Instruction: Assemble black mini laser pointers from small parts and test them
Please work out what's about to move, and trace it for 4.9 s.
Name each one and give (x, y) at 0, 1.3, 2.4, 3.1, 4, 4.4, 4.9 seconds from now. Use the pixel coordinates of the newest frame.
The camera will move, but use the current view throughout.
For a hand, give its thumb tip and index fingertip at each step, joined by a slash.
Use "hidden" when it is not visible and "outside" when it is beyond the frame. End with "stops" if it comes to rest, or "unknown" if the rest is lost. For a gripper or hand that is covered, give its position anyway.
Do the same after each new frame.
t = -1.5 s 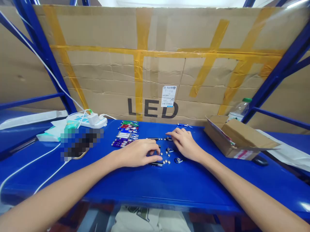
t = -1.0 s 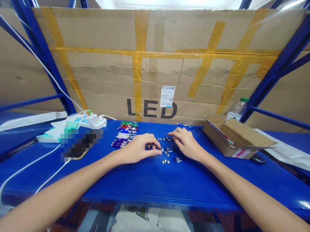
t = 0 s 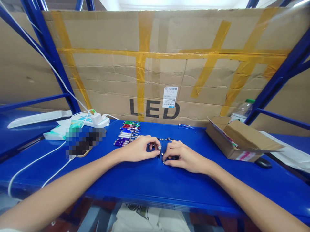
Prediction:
silver button battery: (164, 162) hidden (166, 165) (168, 154) (166, 149) (165, 151) (164, 152)
left hand: (159, 153)/(159, 150) (158, 149)/(159, 146) (159, 151)/(159, 148) (161, 154)/(161, 149) (163, 160)/(163, 154) stops
right hand: (165, 163)/(164, 163) (165, 157)/(167, 159) (166, 166)/(166, 167) (169, 156)/(169, 157) (168, 149)/(168, 151) (166, 152)/(166, 154) (166, 151)/(166, 154)

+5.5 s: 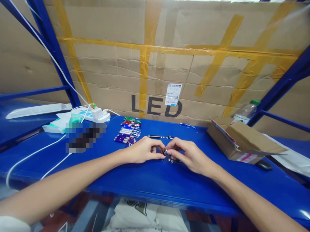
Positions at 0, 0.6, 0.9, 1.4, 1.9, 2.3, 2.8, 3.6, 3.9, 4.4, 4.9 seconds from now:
black laser pointer barrel: (162, 151) (163, 151) (163, 151) (163, 152) (163, 152) (163, 152) (163, 153) (163, 151) (163, 150) (160, 146) (157, 143)
left hand: (165, 158)/(165, 153) (165, 157)/(164, 153) (165, 158)/(164, 153) (165, 159)/(164, 154) (165, 159)/(164, 155) (165, 160)/(164, 155) (165, 160)/(164, 156) (167, 156)/(165, 152) (167, 155)/(165, 151) (163, 149)/(165, 146) (161, 147)/(161, 143)
right hand: (167, 151)/(168, 153) (169, 150)/(169, 151) (171, 148)/(171, 149) (167, 152)/(168, 151) (168, 150)/(165, 148) (166, 152)/(167, 151) (166, 154)/(168, 153) (168, 152)/(169, 151) (168, 152)/(168, 150) (172, 145)/(171, 148) (169, 160)/(172, 161)

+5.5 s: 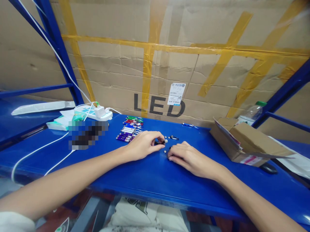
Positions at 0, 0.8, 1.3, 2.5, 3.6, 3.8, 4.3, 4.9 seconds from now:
black laser pointer barrel: (160, 142) (160, 142) (161, 143) (160, 143) (164, 151) (164, 150) (163, 148) (162, 145)
left hand: (163, 146)/(163, 143) (164, 147)/(163, 144) (164, 148)/(163, 144) (164, 148)/(164, 145) (166, 154)/(166, 152) (166, 154)/(167, 151) (165, 151)/(168, 149) (164, 148)/(165, 146)
right hand: (169, 158)/(170, 161) (167, 158)/(171, 162) (167, 158)/(170, 162) (169, 165)/(174, 166) (173, 152)/(173, 152) (173, 151)/(173, 150) (176, 152)/(175, 152) (179, 162)/(177, 163)

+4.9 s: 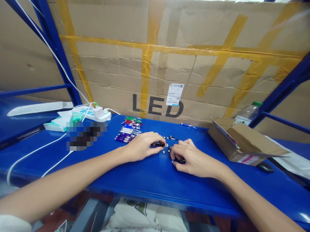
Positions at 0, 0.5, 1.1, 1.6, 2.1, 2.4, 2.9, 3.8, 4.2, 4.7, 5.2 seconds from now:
silver button battery: (173, 162) (173, 162) (173, 162) (171, 155) (170, 148) (169, 148) (169, 148) hidden hidden hidden hidden
right hand: (177, 162)/(176, 163) (171, 159)/(173, 164) (167, 157)/(170, 162) (170, 162)/(173, 164) (172, 149)/(171, 149) (171, 149)/(170, 149) (171, 150)/(169, 147) (172, 150)/(169, 146) (176, 152)/(177, 155) (174, 144)/(172, 148) (174, 147)/(169, 146)

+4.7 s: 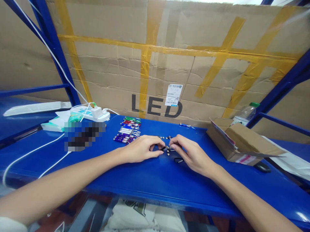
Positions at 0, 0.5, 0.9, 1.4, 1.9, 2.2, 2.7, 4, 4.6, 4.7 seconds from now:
black laser pointer barrel: (162, 148) (160, 146) (159, 145) (159, 145) (159, 145) (161, 146) (158, 142) (159, 146) stops
left hand: (163, 153)/(165, 150) (162, 151)/(164, 148) (164, 148)/(163, 146) (165, 146)/(164, 149) (164, 148)/(164, 147) (163, 148)/(161, 146) (164, 144)/(163, 143) (164, 149)/(164, 149) stops
right hand: (173, 145)/(171, 148) (172, 147)/(168, 147) (173, 145)/(171, 146) (172, 148)/(170, 146) (169, 147)/(171, 144) (168, 149)/(172, 144) (169, 142)/(171, 145) (167, 150)/(169, 154) stops

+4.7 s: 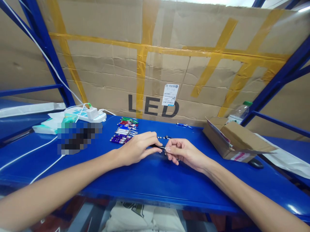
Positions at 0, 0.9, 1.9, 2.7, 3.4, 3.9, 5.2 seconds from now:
black laser pointer end cap: (164, 149) (165, 150) (164, 141) (164, 142) (164, 144) (165, 145) (165, 149)
left hand: (161, 150)/(162, 148) (161, 151)/(159, 150) (160, 146)/(164, 141) (161, 145)/(164, 141) (161, 146)/(164, 144) (161, 148)/(163, 144) (161, 151)/(164, 147)
right hand: (165, 149)/(168, 152) (166, 151)/(169, 153) (171, 161)/(176, 157) (173, 151)/(176, 154) (172, 147)/(165, 144) (172, 146)/(165, 143) (166, 149)/(163, 152)

